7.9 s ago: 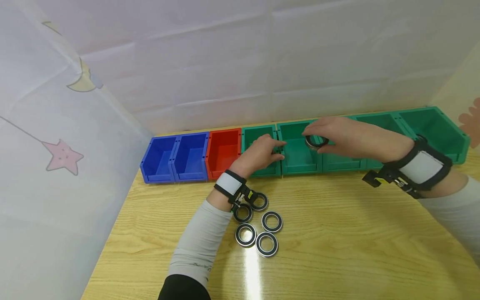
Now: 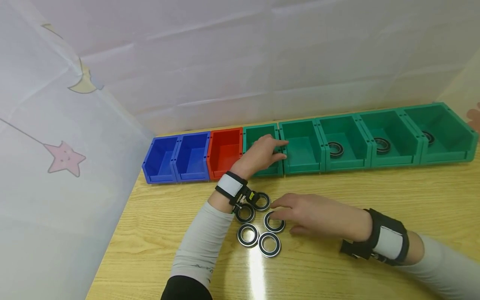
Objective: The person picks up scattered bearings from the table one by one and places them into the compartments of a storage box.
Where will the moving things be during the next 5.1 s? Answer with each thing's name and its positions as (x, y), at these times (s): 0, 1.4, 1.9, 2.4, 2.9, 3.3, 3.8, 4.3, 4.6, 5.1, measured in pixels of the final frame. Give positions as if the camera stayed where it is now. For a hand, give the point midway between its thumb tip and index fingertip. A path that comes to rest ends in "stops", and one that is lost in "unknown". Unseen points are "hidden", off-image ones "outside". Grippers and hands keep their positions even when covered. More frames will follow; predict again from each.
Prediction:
black and silver ring bearing: (275, 222) (273, 222) (272, 222) (272, 223) (272, 222) (274, 220) (277, 215) (280, 208) (283, 202) (288, 186)
right hand: (287, 227) (277, 232) (275, 230) (276, 230) (278, 228) (278, 225) (280, 221) (282, 215) (285, 209) (293, 192)

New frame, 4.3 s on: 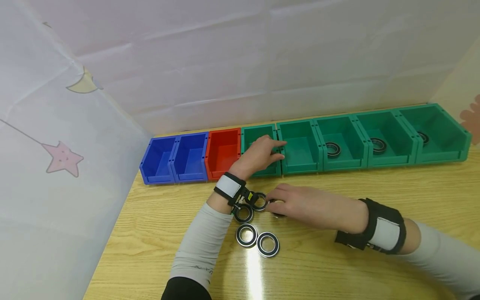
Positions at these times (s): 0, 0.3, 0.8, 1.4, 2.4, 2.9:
black and silver ring bearing: (278, 208) (281, 201) (286, 185) (290, 167) (295, 148) (297, 144)
right hand: (281, 214) (284, 208) (291, 191) (292, 173) (296, 154) (299, 149)

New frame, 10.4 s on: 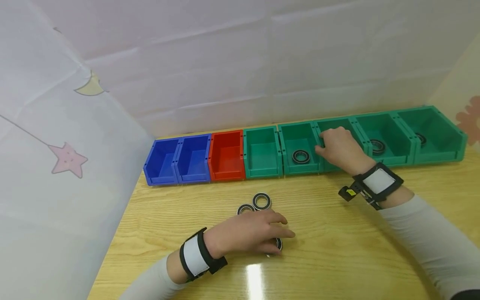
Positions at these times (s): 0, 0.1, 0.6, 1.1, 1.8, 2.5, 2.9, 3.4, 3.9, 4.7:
black and silver ring bearing: (273, 245) (273, 245) (271, 245) (271, 245) (271, 245) (273, 245) (273, 242) (276, 234) (274, 222) (269, 200)
left hand: (293, 248) (292, 250) (287, 255) (281, 254) (281, 255) (282, 255) (284, 253) (287, 243) (287, 233) (282, 208)

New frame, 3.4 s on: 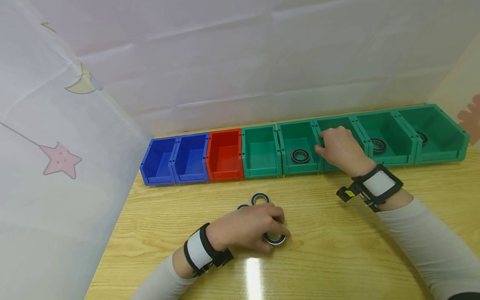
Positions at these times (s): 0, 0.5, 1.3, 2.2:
black and silver ring bearing: (275, 236) (274, 224) (268, 201) (263, 173)
left hand: (286, 245) (286, 235) (281, 210) (276, 179)

